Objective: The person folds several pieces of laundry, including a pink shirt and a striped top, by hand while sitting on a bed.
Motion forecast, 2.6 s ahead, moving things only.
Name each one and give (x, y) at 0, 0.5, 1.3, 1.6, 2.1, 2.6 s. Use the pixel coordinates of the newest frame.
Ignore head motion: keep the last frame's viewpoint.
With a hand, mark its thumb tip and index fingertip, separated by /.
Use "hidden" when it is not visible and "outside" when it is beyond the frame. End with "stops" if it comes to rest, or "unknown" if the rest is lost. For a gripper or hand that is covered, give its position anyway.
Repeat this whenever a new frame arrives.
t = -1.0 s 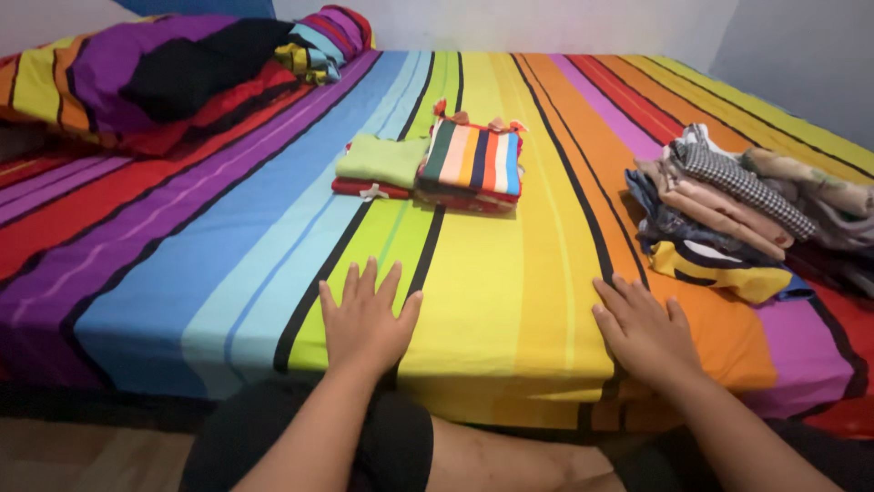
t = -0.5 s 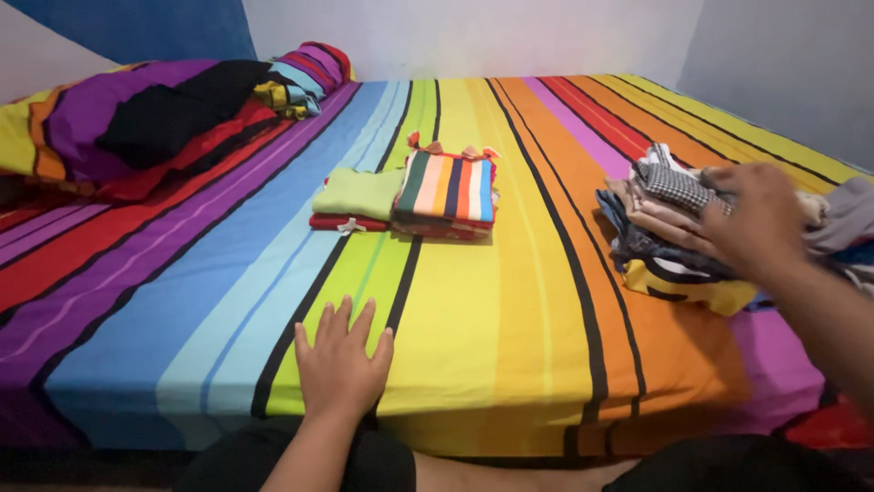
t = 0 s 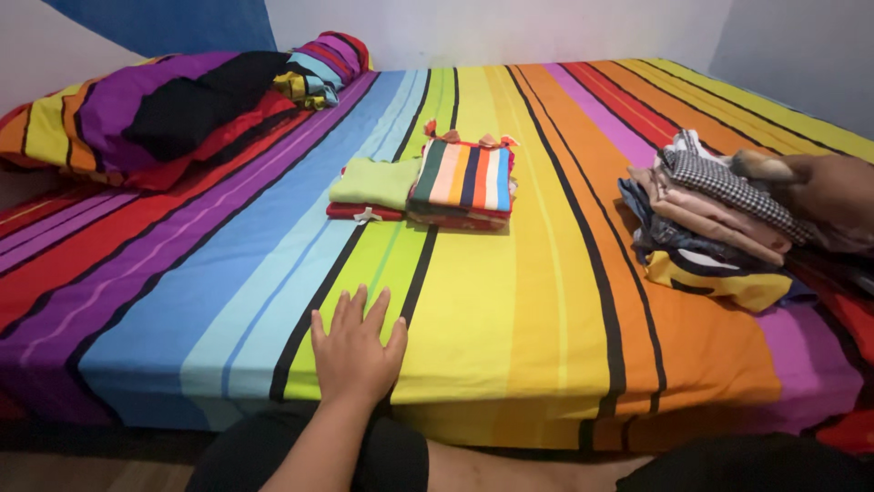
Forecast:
cream jungle-print baby outfit with yellow trim: (781, 172) (776, 122) outside outside outside outside
left hand: (398, 324)/(382, 291) (401, 328)/(383, 297) (338, 343)/(440, 336) (360, 361)/(471, 351) (368, 368)/(506, 360) (448, 386)/(526, 364)
right hand: (774, 193)/(772, 170) (830, 81)/(819, 72) outside/(433, 479) (582, 394)/(568, 358) (558, 399)/(563, 366) (620, 397)/(566, 371)

